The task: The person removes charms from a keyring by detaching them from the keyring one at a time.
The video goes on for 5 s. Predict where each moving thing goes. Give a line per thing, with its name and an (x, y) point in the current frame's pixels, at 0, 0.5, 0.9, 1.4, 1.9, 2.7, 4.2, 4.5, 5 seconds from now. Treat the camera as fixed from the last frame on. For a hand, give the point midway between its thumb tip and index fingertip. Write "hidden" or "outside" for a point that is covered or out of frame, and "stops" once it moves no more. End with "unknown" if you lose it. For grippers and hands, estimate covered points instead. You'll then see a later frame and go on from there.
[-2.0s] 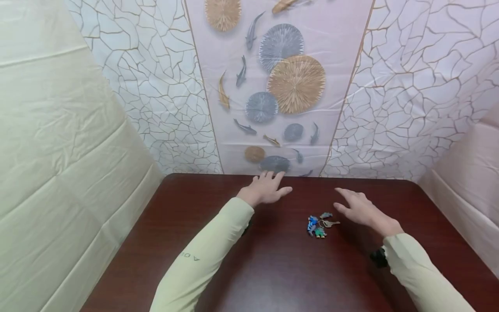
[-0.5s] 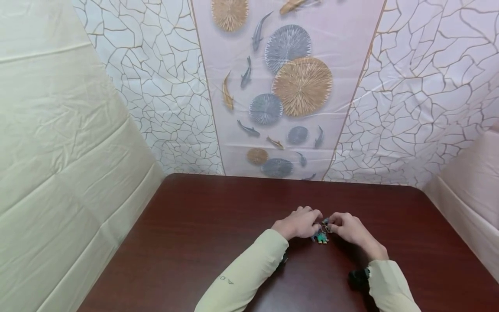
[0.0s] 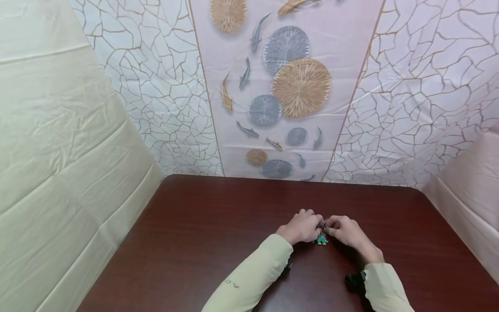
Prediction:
keyring with colorful charms: (322, 236) (322, 237) (321, 239) (322, 241) (321, 242) (321, 231) (301, 223) stops
left hand: (326, 227) (322, 230) (320, 232) (321, 233) (323, 225) (324, 221) (304, 211) stops
right hand: (330, 227) (329, 230) (330, 231) (330, 231) (328, 227) (330, 217) (308, 206) stops

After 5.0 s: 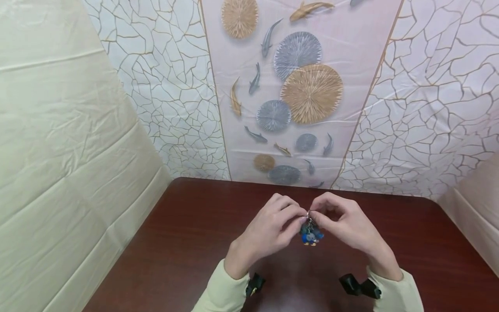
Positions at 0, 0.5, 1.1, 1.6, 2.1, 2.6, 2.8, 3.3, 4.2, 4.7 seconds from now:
keyring with colorful charms: (311, 231) (308, 234) (309, 237) (309, 234) (307, 235) (300, 234) (297, 233) (297, 232) (295, 230) (296, 228)
left hand: (310, 218) (309, 220) (309, 223) (308, 224) (305, 223) (300, 218) (300, 217) stops
right hand: (315, 212) (313, 215) (315, 218) (316, 218) (314, 218) (307, 218) (304, 217) stops

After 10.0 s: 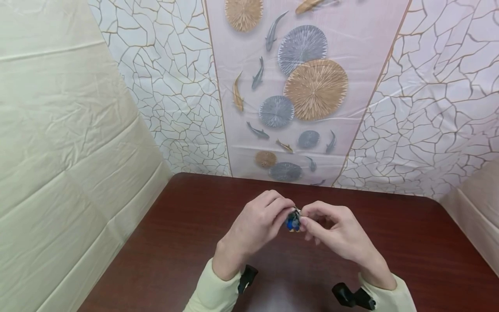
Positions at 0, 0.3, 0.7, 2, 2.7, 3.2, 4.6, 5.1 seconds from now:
keyring with colorful charms: (294, 221) (294, 222) (295, 216) (295, 212) (300, 215) stops
small gray charm: hidden hidden hidden (270, 214) (243, 223) (235, 218) (230, 223) (230, 224)
left hand: (298, 208) (299, 209) (299, 206) (279, 201) (251, 209) (242, 209) (232, 213) (244, 206)
right hand: (305, 221) (303, 220) (303, 217) (311, 210) (315, 210) stops

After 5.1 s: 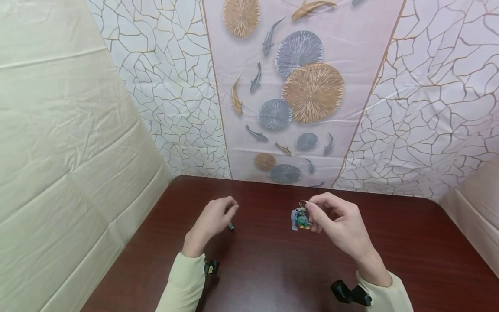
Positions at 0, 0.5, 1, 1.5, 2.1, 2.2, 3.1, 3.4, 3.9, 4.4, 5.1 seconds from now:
left hand: (243, 207) (260, 213) (292, 229) (302, 220) (303, 216) (303, 216) (295, 221) (293, 217) (302, 215) (302, 213) (301, 211)

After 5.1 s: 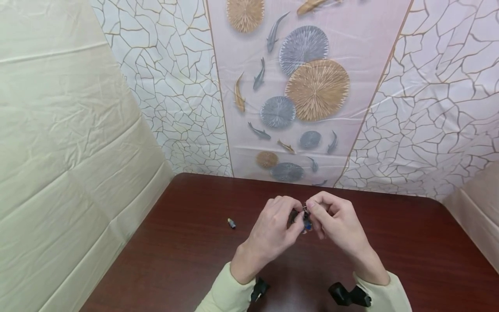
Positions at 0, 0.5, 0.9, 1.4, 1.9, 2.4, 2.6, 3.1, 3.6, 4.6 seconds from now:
keyring with colorful charms: (306, 221) (306, 224) (301, 226) (299, 236) (299, 242) (304, 225) (309, 219) (307, 211) (309, 217) (306, 224)
left hand: (305, 211) (308, 208) (304, 209) (304, 216) (304, 222) (300, 215) (308, 223) (312, 216) (309, 212) (303, 221)
right hand: (311, 207) (312, 210) (311, 211) (309, 223) (309, 227) (313, 214) (315, 211) (315, 208) (315, 207) (318, 213)

